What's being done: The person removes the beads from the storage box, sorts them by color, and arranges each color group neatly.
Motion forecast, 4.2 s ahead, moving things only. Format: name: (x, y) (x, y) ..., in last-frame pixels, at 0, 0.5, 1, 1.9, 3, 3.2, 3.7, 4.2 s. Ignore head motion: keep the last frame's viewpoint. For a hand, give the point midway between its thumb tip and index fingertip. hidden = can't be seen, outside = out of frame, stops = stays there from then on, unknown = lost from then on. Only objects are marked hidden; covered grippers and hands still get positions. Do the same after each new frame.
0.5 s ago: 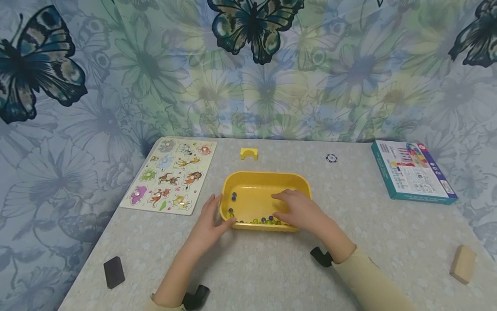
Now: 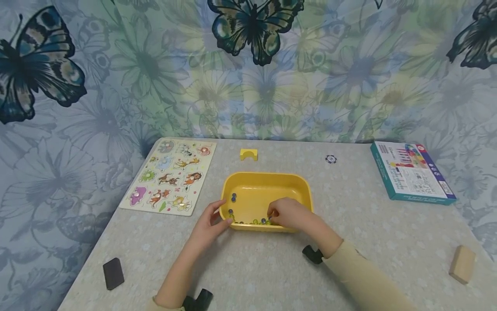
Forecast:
blue glass bead: (270, 219) (277, 211) (283, 203) (329, 192) stops
right hand: (263, 219) (265, 220) (278, 206) (323, 193) (319, 181) (308, 183) (265, 211) (258, 220)

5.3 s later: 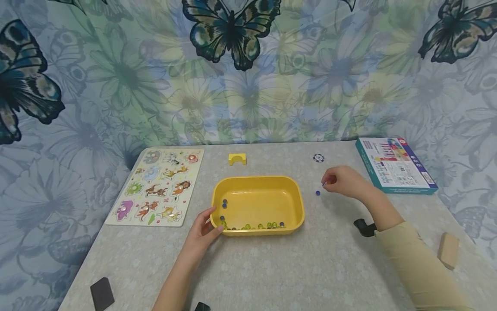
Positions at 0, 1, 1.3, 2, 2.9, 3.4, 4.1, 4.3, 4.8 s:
blue glass bead: (282, 225) (282, 225) (282, 225) (282, 225) hidden hidden (319, 191) (332, 189) (333, 193)
right hand: (316, 187) (317, 194) (318, 192) (286, 199) (275, 225) (273, 223) (313, 193) (326, 192) (327, 195)

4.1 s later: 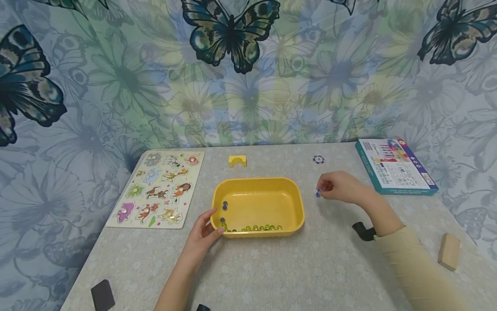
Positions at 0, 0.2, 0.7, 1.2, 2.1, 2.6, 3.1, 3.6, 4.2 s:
blue glass bead: (319, 192) (332, 191) (333, 194) stops
blue glass bead: (222, 220) (222, 220) (222, 220) (222, 220) (222, 220) (222, 220) (222, 220) (229, 214) (237, 206)
right hand: (313, 194) (326, 193) (327, 196) (326, 196) (297, 190) (251, 206) (221, 216) (216, 220) (231, 209)

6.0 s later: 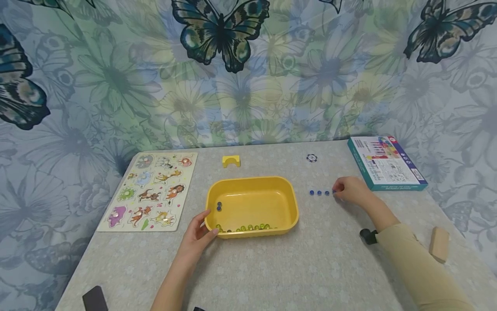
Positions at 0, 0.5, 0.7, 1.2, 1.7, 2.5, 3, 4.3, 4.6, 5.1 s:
green glass bead: (267, 226) (267, 226) (267, 226) (267, 226) (267, 226) (266, 226) (296, 195) (314, 203) stops
right hand: (327, 194) (327, 191) (325, 186) (293, 185) (264, 218) (261, 223) (287, 198) (306, 204) (306, 204) (305, 198)

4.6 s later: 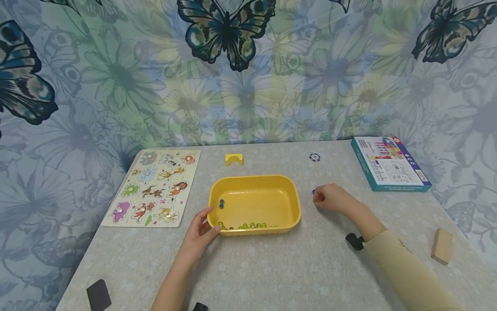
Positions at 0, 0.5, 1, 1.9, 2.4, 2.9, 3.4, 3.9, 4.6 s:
green glass bead: (264, 225) (264, 225) (264, 225) (263, 225) (265, 218) (295, 196) (327, 198) (324, 204) (324, 203)
right hand: (309, 204) (307, 198) (276, 203) (256, 224) (260, 219) (287, 199) (319, 199) (318, 203) (317, 203)

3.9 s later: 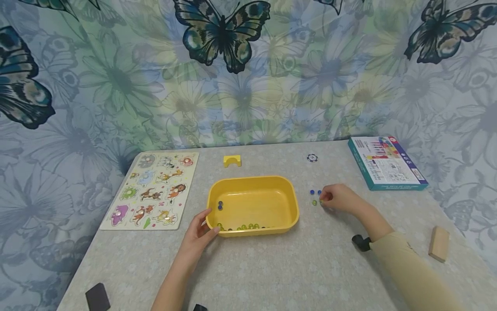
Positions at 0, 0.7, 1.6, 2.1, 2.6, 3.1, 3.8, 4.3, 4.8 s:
green glass bead: (256, 225) (256, 225) (256, 225) (256, 225) (256, 225) (256, 224) (304, 193) (331, 202) (331, 203)
right hand: (316, 202) (315, 203) (270, 205) (251, 223) (249, 224) (249, 224) (295, 197) (325, 203) (325, 203)

